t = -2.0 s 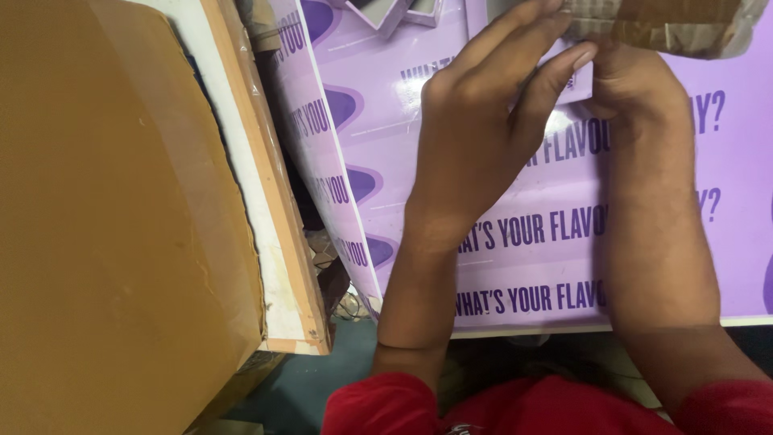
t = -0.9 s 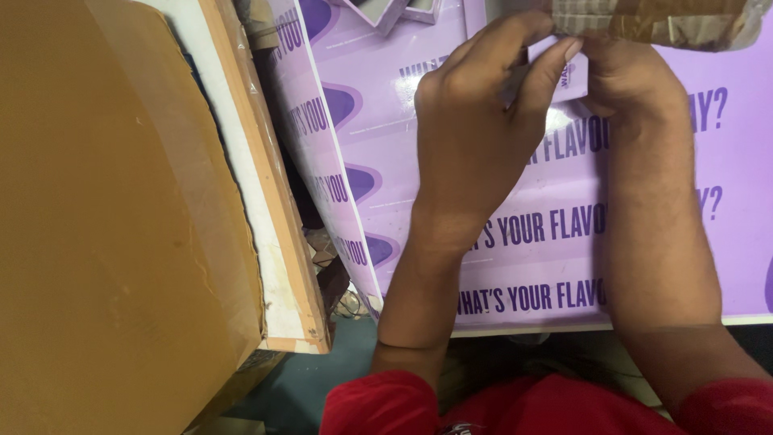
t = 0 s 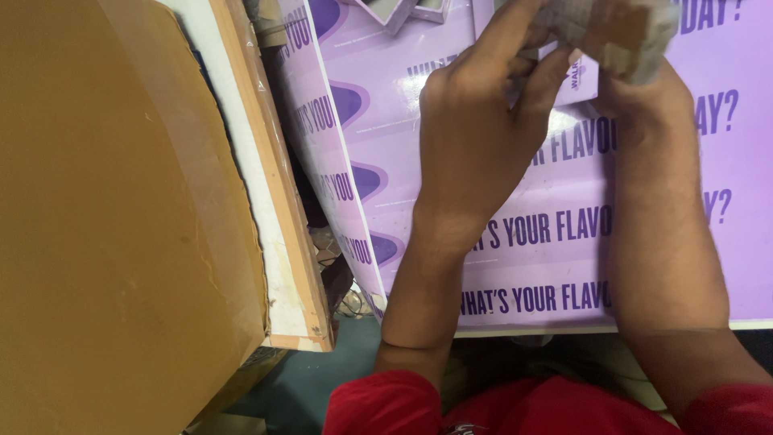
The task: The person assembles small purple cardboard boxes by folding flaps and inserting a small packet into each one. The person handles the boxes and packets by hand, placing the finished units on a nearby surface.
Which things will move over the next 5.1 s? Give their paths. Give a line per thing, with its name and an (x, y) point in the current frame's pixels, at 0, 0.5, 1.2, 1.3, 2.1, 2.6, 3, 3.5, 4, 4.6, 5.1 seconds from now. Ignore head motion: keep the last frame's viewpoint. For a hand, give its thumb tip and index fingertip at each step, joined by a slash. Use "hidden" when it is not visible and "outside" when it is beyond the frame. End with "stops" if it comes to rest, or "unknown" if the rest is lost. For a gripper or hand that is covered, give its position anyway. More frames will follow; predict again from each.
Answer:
flat tape-wrapped creasing tool: (610, 33) (540, 48) (589, 40) (592, 39) (632, 15) (647, 11) (621, 28) (598, 50) (604, 54) (578, 54) (582, 58)
small purple notched box: (553, 51) (574, 39) (596, 33) (601, 36) (621, 9) outside outside outside outside outside outside
left hand: (567, 48)/outside (589, 43)/outside (609, 47)/outside (608, 42)/outside (671, 40)/outside (660, 34)/outside (658, 34)/outside (622, 48)/outside (612, 49)/outside (583, 57)/outside (594, 56)/outside
right hand: (611, 29)/(564, 27) (617, 30)/outside (644, 53)/outside (649, 51)/outside (664, 34)/outside (626, 47)/outside (625, 45)/outside (627, 49)/outside (612, 46)/outside (595, 46)/outside (571, 54)/outside

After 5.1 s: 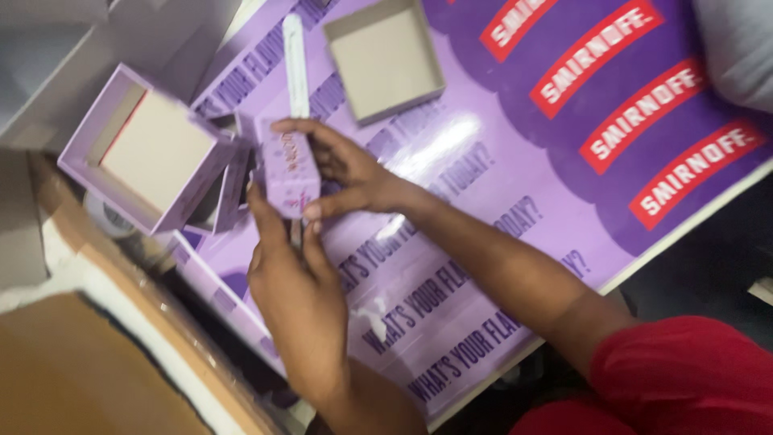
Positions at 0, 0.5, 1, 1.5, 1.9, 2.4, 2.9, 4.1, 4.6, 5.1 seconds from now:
flat tape-wrapped creasing tool: (297, 232) (280, 244) (278, 236) (274, 236) (271, 234) (260, 240) (273, 233) outside outside outside
small purple notched box: (287, 167) (270, 170) (266, 162) (264, 163) (268, 162) (264, 170) (272, 167) (325, 113) (315, 119) (297, 152)
left hand: (305, 226)/(251, 181) (293, 234)/(233, 187) (292, 236)/(220, 185) (284, 235)/(218, 191) (278, 229)/(205, 184) (268, 240)/(184, 197) (280, 227)/(204, 184) outside/(378, 411) outside outside
right hand: (311, 217)/(280, 128) (300, 225)/(264, 125) (298, 218)/(265, 119) (296, 216)/(261, 116) (293, 221)/(265, 120) (288, 222)/(256, 128) (295, 215)/(262, 125) (363, 116)/(390, 60) (350, 96)/(342, 27) (325, 129)/(306, 68)

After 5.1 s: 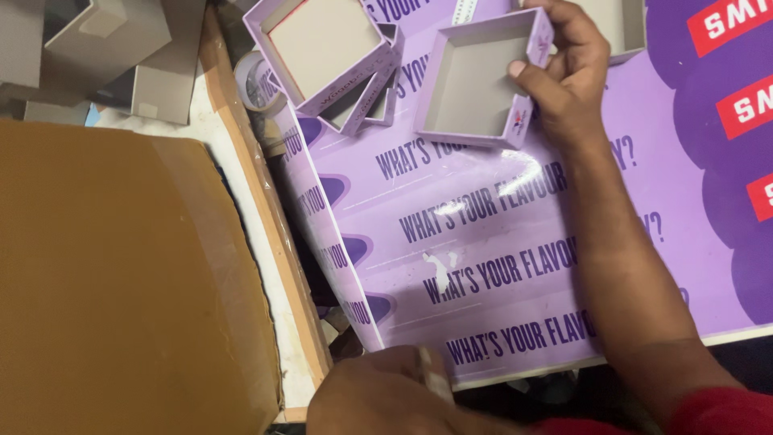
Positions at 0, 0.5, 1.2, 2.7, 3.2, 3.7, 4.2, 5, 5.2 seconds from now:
flat tape-wrapped creasing tool: (432, 375) (393, 183) (440, 124) (487, 208) (473, 195) (480, 193) (481, 188) (480, 189) (474, 195)
small purple notched box: (483, 82) (550, 101) (525, 135) (602, 37) (511, 69) (397, 81) (299, 91) stops
left hand: (504, 388)/(542, 377) (417, 154)/(408, 136) (453, 107)/(452, 100) (473, 123)/(495, 113) (478, 118)/(501, 106) (486, 107)/(512, 108) (496, 106)/(510, 114) (498, 117)/(510, 118) (495, 122)/(505, 123)
right hand: (518, 70)/(530, 12) (581, 86)/(570, 23) (557, 136)/(562, 71) outside outside unknown

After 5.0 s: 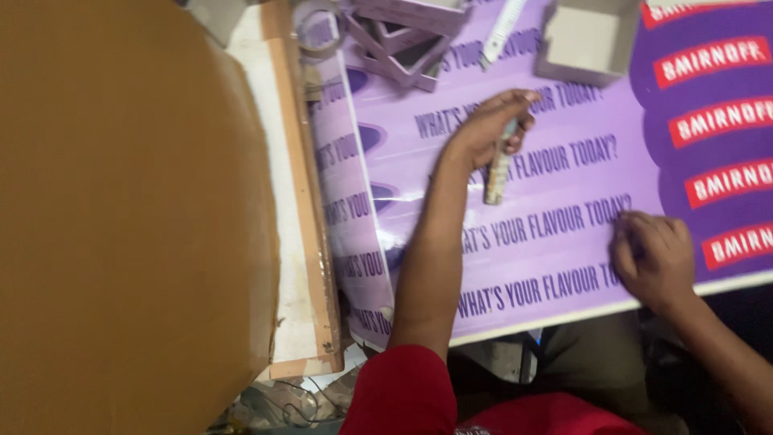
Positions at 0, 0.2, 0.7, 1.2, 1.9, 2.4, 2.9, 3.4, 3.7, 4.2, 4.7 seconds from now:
flat tape-wrapped creasing tool: (500, 163) (498, 165) (492, 166) (492, 168) (489, 184) (490, 231) (483, 229) (484, 234) (475, 232) (462, 212) (466, 179)
small purple notched box: hidden outside (687, 193) (618, 187) (602, 181) (619, 194) (593, 221) (556, 214) (553, 218) (532, 190) (542, 194)
left hand: (531, 100)/(537, 105) (532, 100)/(536, 106) (520, 101)/(532, 104) (523, 104)/(534, 103) (510, 122)/(517, 102) (480, 279)/(483, 256) (476, 278)/(477, 257) (471, 280)/(482, 259) (460, 252)/(482, 234) (442, 231)/(443, 212) (462, 196)/(458, 189)
right hand: (621, 233)/(623, 219) (622, 235)/(626, 223) (634, 241)/(667, 226) (653, 208)/(721, 172) (635, 208)/(670, 169) (639, 223)/(713, 192) (594, 240)/(654, 237) (556, 250)/(581, 218) (540, 246)/(584, 223) (542, 210)/(554, 176) (549, 222)/(565, 189)

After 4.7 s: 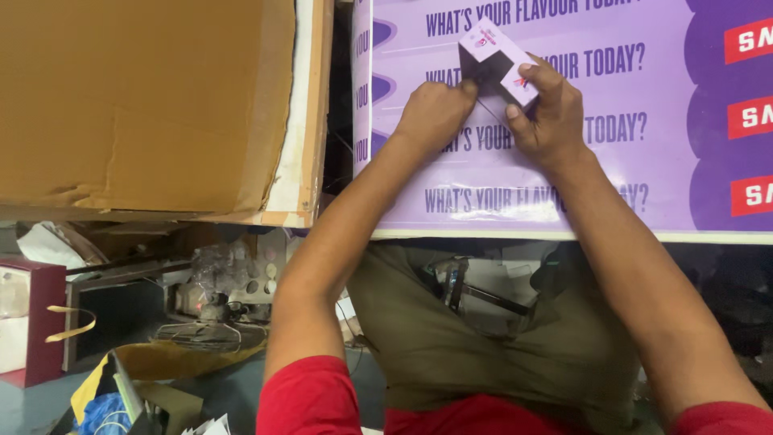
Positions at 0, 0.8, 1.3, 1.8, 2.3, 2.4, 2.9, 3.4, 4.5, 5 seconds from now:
flat tape-wrapped creasing tool: (466, 85) (471, 82) (483, 87) (494, 92) (491, 105) (508, 119) hidden hidden (524, 181) (457, 225)
small purple notched box: (499, 70) (500, 69) (501, 63) (509, 79) (515, 84) (514, 83) (516, 91) (522, 86) (530, 64) (495, 90)
left hand: (460, 101)/(459, 95) (464, 96)/(464, 86) (497, 125)/(498, 118) (479, 116)/(477, 102) (481, 126)/(482, 122) (498, 132)/(496, 129) (530, 146)/(528, 139) (474, 141)/(468, 131) (526, 196)/(515, 190) (458, 237)/(452, 218)
right hand: (506, 103)/(525, 68) (512, 99)/(533, 67) (517, 95)/(538, 63) (521, 96)/(544, 58) (551, 81)/(555, 48) (551, 86)/(556, 50) (561, 95)/(569, 56) (564, 92)/(575, 49) (573, 34)/(575, 14) (493, 157)/(527, 49)

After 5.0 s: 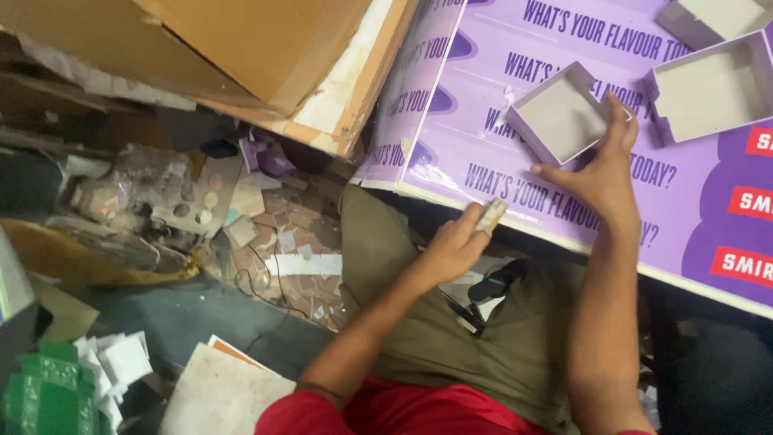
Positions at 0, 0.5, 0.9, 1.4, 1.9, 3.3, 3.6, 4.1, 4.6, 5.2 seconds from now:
flat tape-wrapped creasing tool: (489, 217) (473, 165) (484, 146) (542, 235) (520, 206) (493, 125) (491, 126) (517, 185) (456, 146) (538, 192)
small purple notched box: (568, 115) (542, 155) (536, 155) (537, 153) (536, 151) (538, 150) (537, 151) (537, 149) (530, 152) (515, 163)
left hand: (488, 228)/(485, 210) (455, 184)/(458, 166) (456, 164)/(491, 133) (517, 243)/(545, 214) (518, 213)/(525, 186) (483, 133)/(497, 105) (480, 139)/(491, 113) (494, 200)/(513, 171) (442, 160)/(451, 130) (513, 199)/(544, 168)
right hand: (537, 170)/(612, 92) (507, 201)/(578, 153) (502, 200)/(557, 179) (503, 198)/(558, 182) (507, 207)/(557, 186) (511, 199)/(559, 187) (508, 197)/(558, 187) (507, 198)/(558, 187) (497, 207)/(517, 195) (528, 205)/(522, 186)

